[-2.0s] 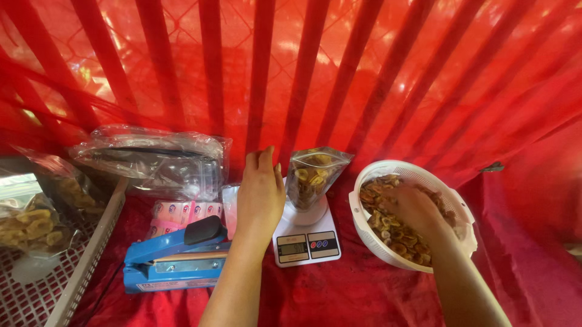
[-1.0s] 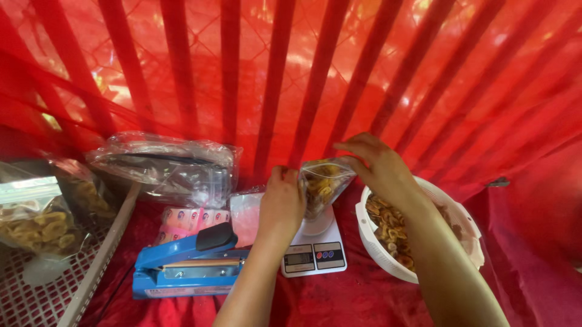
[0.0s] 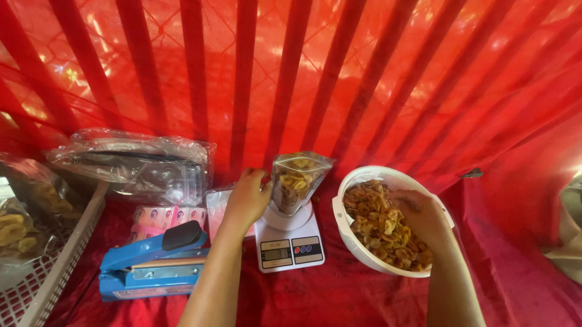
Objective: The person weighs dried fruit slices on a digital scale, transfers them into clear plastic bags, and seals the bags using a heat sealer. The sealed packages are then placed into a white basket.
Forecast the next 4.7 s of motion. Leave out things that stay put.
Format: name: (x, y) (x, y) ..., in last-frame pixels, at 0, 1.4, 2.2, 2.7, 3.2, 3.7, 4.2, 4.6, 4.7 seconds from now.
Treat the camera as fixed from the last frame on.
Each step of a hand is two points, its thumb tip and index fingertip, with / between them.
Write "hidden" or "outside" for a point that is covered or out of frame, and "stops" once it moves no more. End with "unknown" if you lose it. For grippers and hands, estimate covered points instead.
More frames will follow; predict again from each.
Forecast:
right hand: (393, 201)/(390, 195) (319, 151)/(314, 141) (372, 190)/(375, 182) (352, 151)/(347, 142) (389, 200)/(388, 193) (314, 146)/(302, 133) (389, 233)/(401, 209) (375, 214)/(384, 192) (389, 196)/(392, 184)

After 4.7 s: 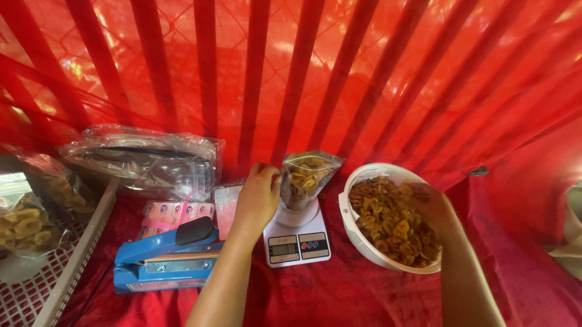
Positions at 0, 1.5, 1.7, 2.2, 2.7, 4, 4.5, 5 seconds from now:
clear foil zip pouch of banana chips: (306, 180) (306, 180) (306, 180) (306, 180) (306, 180) (310, 187) (315, 196) (305, 198)
left hand: (280, 178)/(277, 175) (276, 177)/(274, 172) (276, 177)/(273, 172) (278, 180)/(277, 174) (279, 182)/(277, 174) (305, 182)/(294, 162) (313, 181)/(316, 180) (307, 175)/(307, 170)
right hand: (403, 198)/(405, 185) (400, 198)/(402, 192) (396, 219)/(398, 208) (385, 160)/(383, 149) (380, 181)/(379, 169) (339, 153)/(333, 154) (336, 159)/(330, 164) (329, 168)/(325, 162)

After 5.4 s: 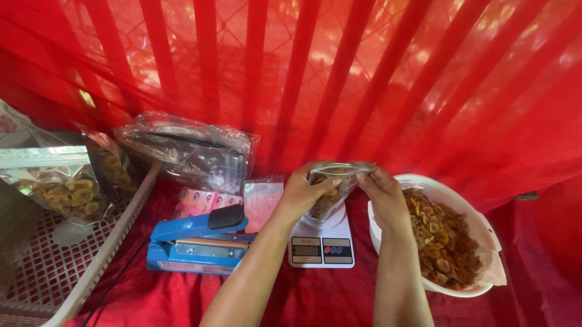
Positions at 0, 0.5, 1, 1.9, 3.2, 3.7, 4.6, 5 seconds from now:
clear foil zip pouch of banana chips: (334, 190) (332, 190) (333, 190) (333, 188) (353, 191) (352, 196) (333, 187) (331, 188)
left hand: (338, 181)/(334, 168) (337, 192)/(328, 158) (337, 199)/(332, 171) (334, 200)/(330, 176) (307, 169)/(325, 165) (308, 175)/(323, 165) (306, 160)/(319, 157) (321, 166)/(328, 159)
right hand: (359, 175)/(356, 167) (370, 176)/(373, 157) (363, 165)/(366, 159) (352, 179)/(350, 173) (381, 198)/(378, 192) (387, 194)/(381, 198) (358, 207)/(359, 200) (327, 206)/(337, 178)

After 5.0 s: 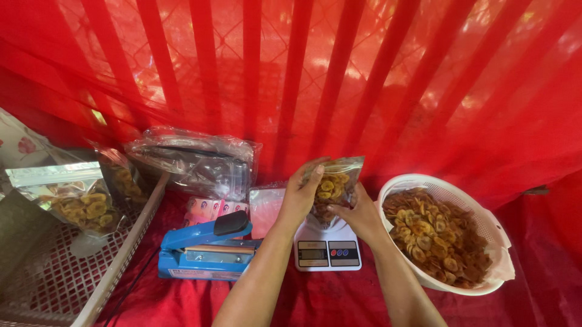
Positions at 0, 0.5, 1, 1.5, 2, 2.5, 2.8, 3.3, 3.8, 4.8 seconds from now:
clear foil zip pouch of banana chips: (333, 189) (337, 190) (335, 189) (336, 192) (339, 203) (336, 205) (342, 209) (356, 218) (361, 217) (347, 216)
left hand: (321, 168)/(328, 160) (332, 187)/(322, 154) (336, 196)/(320, 154) (333, 195)/(322, 157) (338, 183)/(340, 178) (337, 178)/(338, 176) (337, 189)/(333, 173) (342, 197)/(340, 190) (346, 192)/(322, 195) (328, 169)/(335, 176)
right hand: (330, 207)/(339, 179) (341, 201)/(355, 172) (377, 189)/(392, 163) (387, 165)/(388, 147) (359, 176)/(355, 171) (360, 183)/(359, 174) (356, 188)/(350, 184) (359, 191)/(358, 188) (389, 183)/(382, 180) (384, 182)/(379, 178)

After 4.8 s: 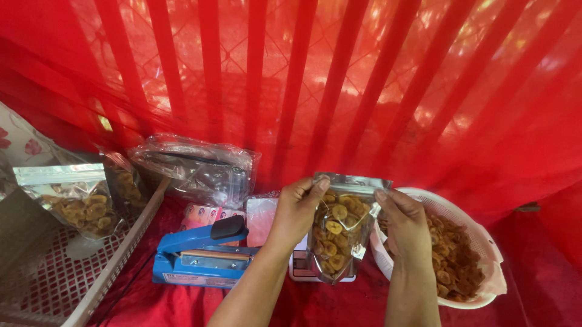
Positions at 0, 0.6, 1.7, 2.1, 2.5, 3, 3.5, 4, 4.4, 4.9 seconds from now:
clear foil zip pouch of banana chips: (344, 226) (347, 225) (364, 220) (353, 205) (319, 229) (318, 225) (324, 201) (327, 219) (316, 238) (237, 312)
left hand: (327, 180)/(334, 188) (337, 188)/(343, 187) (325, 173)/(345, 181) (336, 210)/(344, 211) (321, 240)/(325, 232) (304, 209)/(319, 216) (297, 223)/(304, 211) (292, 239)/(303, 220) (309, 234)/(319, 237) (232, 296)/(243, 293)
right hand: (381, 195)/(376, 190) (372, 193)/(364, 189) (405, 185)/(396, 190) (392, 183)/(382, 175) (342, 194)/(338, 180) (330, 202)/(307, 201) (352, 191)/(351, 178) (343, 192)/(329, 193) (333, 189)/(321, 187) (292, 229)/(286, 217)

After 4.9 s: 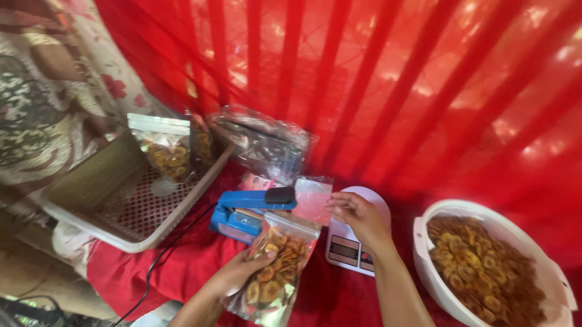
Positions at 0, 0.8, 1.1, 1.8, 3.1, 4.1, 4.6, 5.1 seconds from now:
clear foil zip pouch of banana chips: (275, 268) (246, 270) stops
left hand: (273, 253)/(282, 255) (241, 251)/(256, 254) (241, 251)/(253, 252) stops
right hand: (336, 209)/(332, 198) (272, 222)/(265, 206) (274, 223)/(266, 206) stops

